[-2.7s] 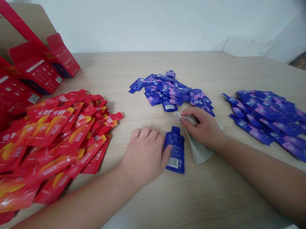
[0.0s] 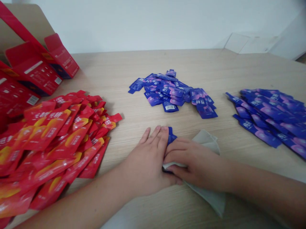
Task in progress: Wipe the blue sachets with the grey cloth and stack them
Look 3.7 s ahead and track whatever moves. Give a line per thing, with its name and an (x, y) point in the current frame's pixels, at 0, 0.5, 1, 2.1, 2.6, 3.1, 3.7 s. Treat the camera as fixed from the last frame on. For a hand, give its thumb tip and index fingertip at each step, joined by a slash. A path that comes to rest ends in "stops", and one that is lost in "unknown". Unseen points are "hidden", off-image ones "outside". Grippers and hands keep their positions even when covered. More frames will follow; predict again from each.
grey cloth: (208, 178) (201, 161) (205, 174) (202, 162) (210, 184) (200, 152) (195, 154)
blue sachet: (170, 148) (172, 154) (172, 151) (172, 150) (171, 149) (172, 145) (186, 136)
left hand: (179, 181)/(169, 130) (178, 175)/(169, 132) (171, 171)/(168, 130) (174, 172)/(168, 129) (174, 174)/(169, 130) (170, 162)/(171, 136) (177, 165)/(181, 136)
right hand: (169, 171)/(166, 173) (173, 139)/(174, 135) (177, 161)/(167, 165) (176, 142)/(167, 142) (183, 175)/(169, 179) (178, 129)/(171, 126) (176, 137)/(169, 118)

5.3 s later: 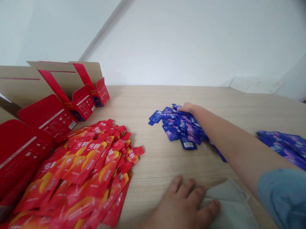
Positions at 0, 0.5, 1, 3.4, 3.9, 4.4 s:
right hand: (178, 110)/(180, 108) (177, 118)/(180, 115) (180, 112)/(181, 107) unknown

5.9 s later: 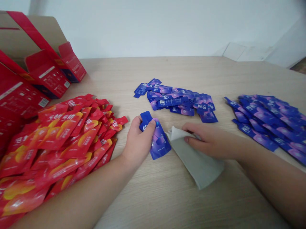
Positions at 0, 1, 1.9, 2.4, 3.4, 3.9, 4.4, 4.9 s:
blue sachet: (156, 136) (168, 144) (171, 147) (170, 145) (170, 144) (173, 147) (172, 146) (170, 144)
left hand: (156, 119)/(151, 120) (182, 165)/(165, 127) (186, 175)/(170, 127) (177, 164)/(169, 126) (178, 164)/(168, 124) (179, 169)/(170, 126) (178, 165)/(169, 126) (179, 163)/(172, 127)
right hand: (186, 139)/(184, 140) (174, 139)/(173, 138) (175, 148)/(167, 151) (174, 151)/(164, 145) (171, 149)/(165, 148) (175, 143)/(171, 140) (174, 139)/(170, 141) (177, 155)/(174, 157)

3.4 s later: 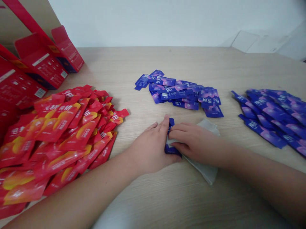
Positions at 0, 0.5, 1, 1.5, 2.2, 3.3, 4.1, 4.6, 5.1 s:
grey cloth: (206, 162) (203, 158) (202, 155) (209, 160) (209, 164) (203, 158) (204, 152) (207, 158) (208, 158)
left hand: (179, 159)/(171, 118) (181, 163)/(172, 120) (180, 159)/(172, 120) (181, 158)/(175, 120) (177, 157)/(173, 121) (180, 150)/(165, 117) (180, 152)/(167, 116) (181, 155)/(172, 118) (182, 161)/(171, 119)
right hand: (173, 144)/(167, 142) (177, 137)/(173, 135) (176, 134)/(172, 135) (180, 149)/(176, 151) (178, 154)/(175, 157) (178, 141)/(174, 138) (180, 131)/(176, 130) (178, 140)/(173, 142) (181, 139)/(173, 138)

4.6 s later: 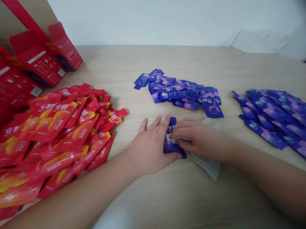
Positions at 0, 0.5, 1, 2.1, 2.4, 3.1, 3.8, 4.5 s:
grey cloth: (207, 159) (209, 159) (205, 156) (206, 153) (205, 153) (207, 146) (204, 144) (198, 137)
left hand: (181, 156)/(172, 118) (182, 162)/(171, 120) (180, 158)/(173, 119) (187, 155)/(172, 121) (181, 154)/(171, 119) unknown
right hand: (178, 140)/(173, 143) (181, 139)/(173, 139) (176, 135)/(169, 135) (176, 132)/(170, 131) (178, 130)/(172, 128) (180, 123)/(175, 122) (181, 119)/(177, 118) (190, 111)/(188, 107)

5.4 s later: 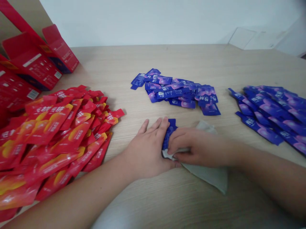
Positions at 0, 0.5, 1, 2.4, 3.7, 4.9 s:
grey cloth: (209, 168) (207, 146) (205, 167) (204, 155) (207, 167) (203, 162)
left hand: (179, 165)/(170, 121) (179, 174)/(170, 122) (177, 168)/(172, 122) (180, 153)/(169, 121) (179, 157)/(170, 121) (180, 157)/(168, 120)
right hand: (176, 155)/(174, 160) (179, 125)/(176, 126) (172, 150)/(171, 155) (175, 132)/(168, 132) (175, 151)/(173, 154) (172, 140)/(169, 142)

